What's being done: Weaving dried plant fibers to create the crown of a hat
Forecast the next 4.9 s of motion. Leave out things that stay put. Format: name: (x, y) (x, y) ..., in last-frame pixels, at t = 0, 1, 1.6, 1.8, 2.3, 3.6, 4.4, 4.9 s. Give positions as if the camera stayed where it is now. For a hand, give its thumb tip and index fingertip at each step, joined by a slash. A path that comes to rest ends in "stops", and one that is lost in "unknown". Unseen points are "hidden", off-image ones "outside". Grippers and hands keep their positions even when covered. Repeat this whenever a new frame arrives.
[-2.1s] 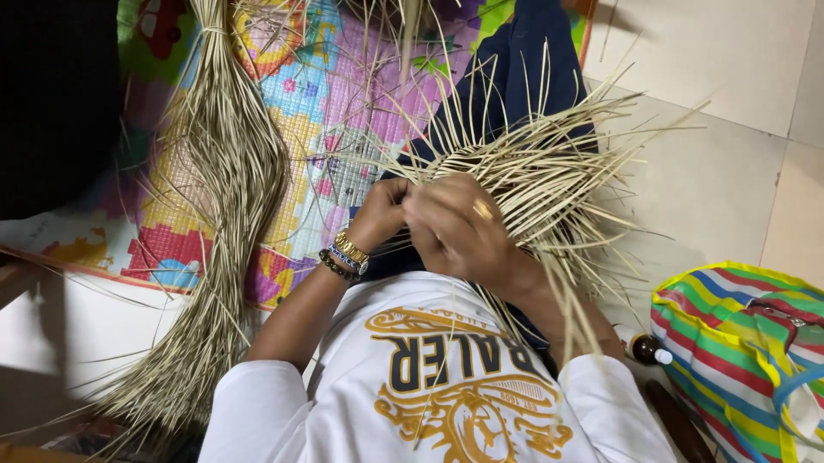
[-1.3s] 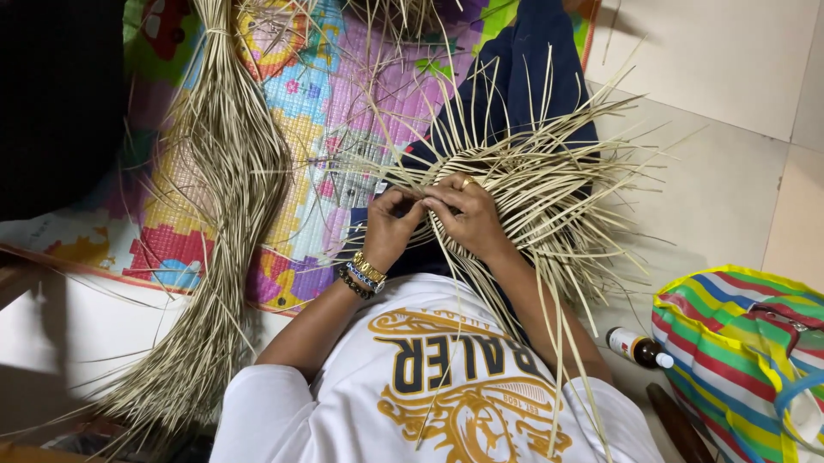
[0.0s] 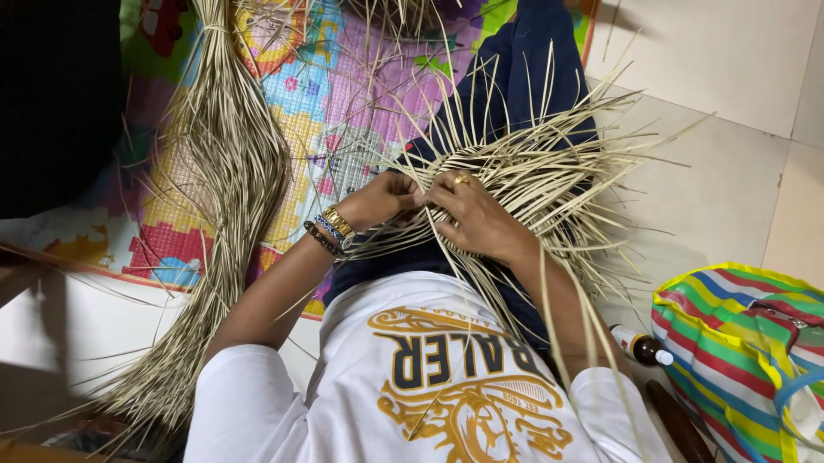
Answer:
right hand: (441, 216)/(429, 200) (428, 197)/(430, 194) (428, 195)/(425, 191) (418, 172)/(422, 170) (425, 178)/(426, 177) (430, 131)/(429, 134) (439, 190)/(434, 187) (429, 190)/(425, 186)

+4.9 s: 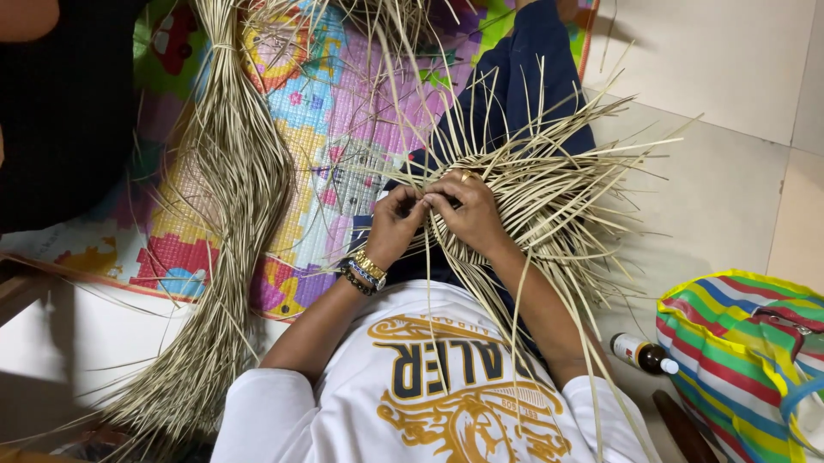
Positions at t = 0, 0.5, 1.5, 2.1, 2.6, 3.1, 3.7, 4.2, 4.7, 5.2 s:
left hand: (427, 203)/(424, 203) (428, 199)/(423, 211) (418, 204)/(417, 213) (416, 202)/(420, 210) (421, 203)/(423, 200) (420, 201)/(422, 208) (426, 200)/(422, 208) (426, 198)/(424, 208) (429, 189)/(422, 193) (351, 173)/(329, 162)
right hand: (430, 197)/(427, 194) (445, 204)/(442, 199) (434, 201)/(431, 197) (434, 217)/(435, 216) (430, 182)/(427, 181) (438, 190)/(430, 188) (451, 201)/(448, 198) (421, 91)/(398, 72) (460, 303)/(452, 297) (487, 272)/(475, 275)

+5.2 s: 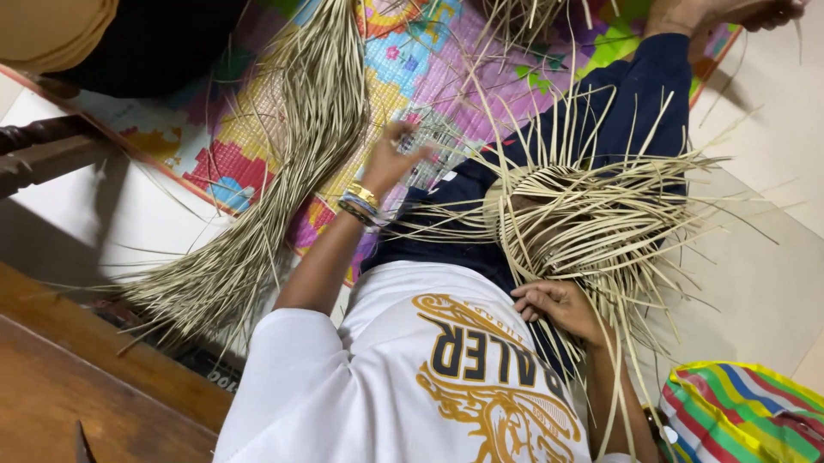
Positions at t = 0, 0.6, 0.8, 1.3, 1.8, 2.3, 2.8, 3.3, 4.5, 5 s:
tied bundle of dried fibers: (309, 148) (342, 140) (363, 129) stops
single dried fiber strand: hidden hidden hidden hidden (282, 130) (319, 127) (624, 377) (625, 318) (499, 207) (424, 158)
left hand: (434, 152)/(415, 134) (353, 163)/(331, 135) (378, 154)/(357, 123) (289, 127)/(270, 126) (279, 122)/(275, 125) (345, 131)/(347, 134) (602, 381)/(632, 386) (598, 320)/(608, 316) (275, 200)/(290, 205) unknown
right hand: (530, 292)/(515, 290) (529, 287)/(515, 286) (528, 287)/(515, 286) (524, 288)/(510, 288) (525, 287)/(511, 287) (562, 328)/(551, 308) (629, 385)/(634, 384) (637, 313)/(631, 315) (814, 255)/(810, 255) (786, 279)/(781, 282)

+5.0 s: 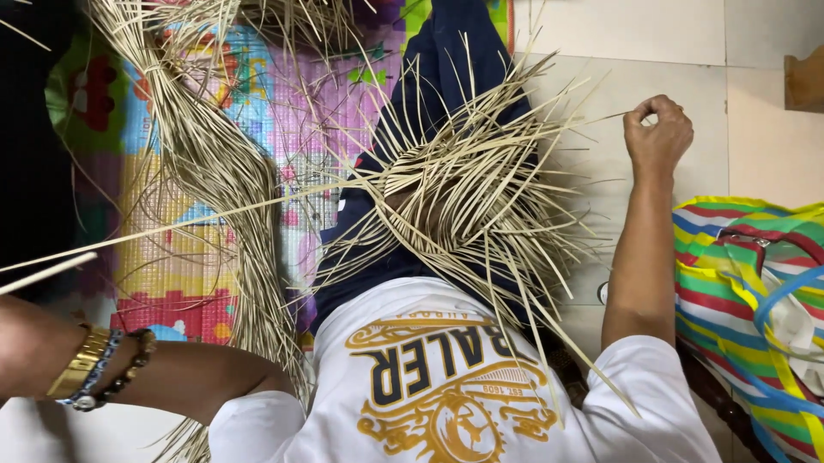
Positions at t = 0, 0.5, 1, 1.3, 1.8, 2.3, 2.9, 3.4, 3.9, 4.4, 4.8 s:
single dried fiber strand: (303, 194) (258, 154) (338, 187) (372, 182) (386, 228) (358, 223) (399, 202) (386, 213) (346, 218) (363, 196) (371, 200)
right hand: (646, 111)/(644, 116) (501, 146)/(495, 149) (417, 172)/(401, 158) (419, 176)/(412, 176) (507, 108)/(507, 111) (418, 198)/(405, 200) (417, 206)/(410, 209) (410, 223)/(407, 226) (482, 259)/(479, 264) (448, 195)/(457, 199) (453, 154)/(462, 158)

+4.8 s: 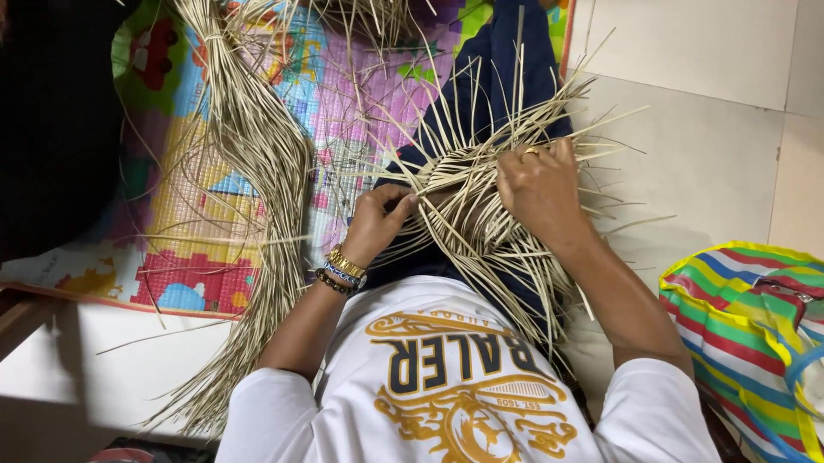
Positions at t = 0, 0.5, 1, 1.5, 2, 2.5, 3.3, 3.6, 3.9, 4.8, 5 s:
right hand: (504, 164)/(511, 169) (460, 205)/(447, 196) (451, 188)/(442, 194) (532, 137)/(524, 147) (612, 110)/(602, 125) (473, 216)/(462, 180) (425, 206)/(416, 202) (457, 187)/(444, 188) (472, 163)/(460, 164) (514, 200)/(502, 172) (440, 207)/(435, 178)

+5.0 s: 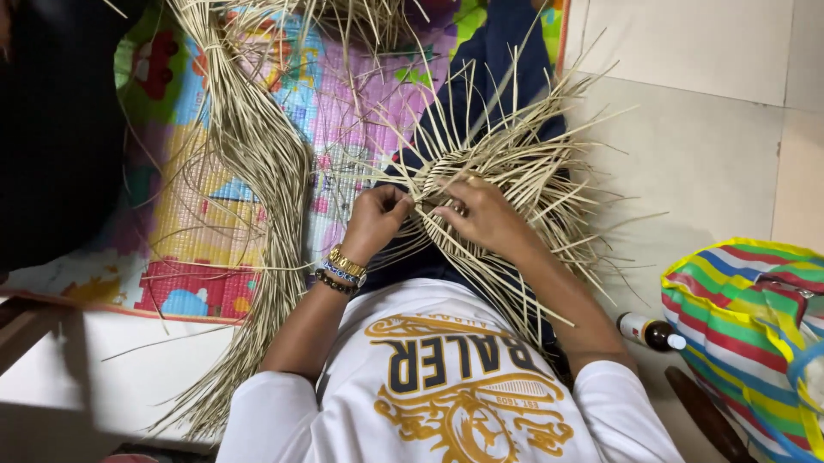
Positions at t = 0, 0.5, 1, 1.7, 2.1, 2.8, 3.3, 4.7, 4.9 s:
left hand: (405, 200)/(410, 210) (406, 204)/(408, 215) (406, 206)/(399, 204) (410, 207)/(413, 203) (411, 202)/(414, 207) (417, 200)/(415, 208) (416, 198)/(412, 203) (269, 273)/(270, 284) (270, 275)/(273, 283)
right hand: (441, 209)/(436, 181) (430, 209)/(422, 203) (412, 188)/(412, 178) (424, 195)/(416, 187) (436, 210)/(433, 211) (439, 196)/(442, 196) (420, 271)/(431, 270) (410, 267)/(426, 263) (408, 268)/(429, 263)

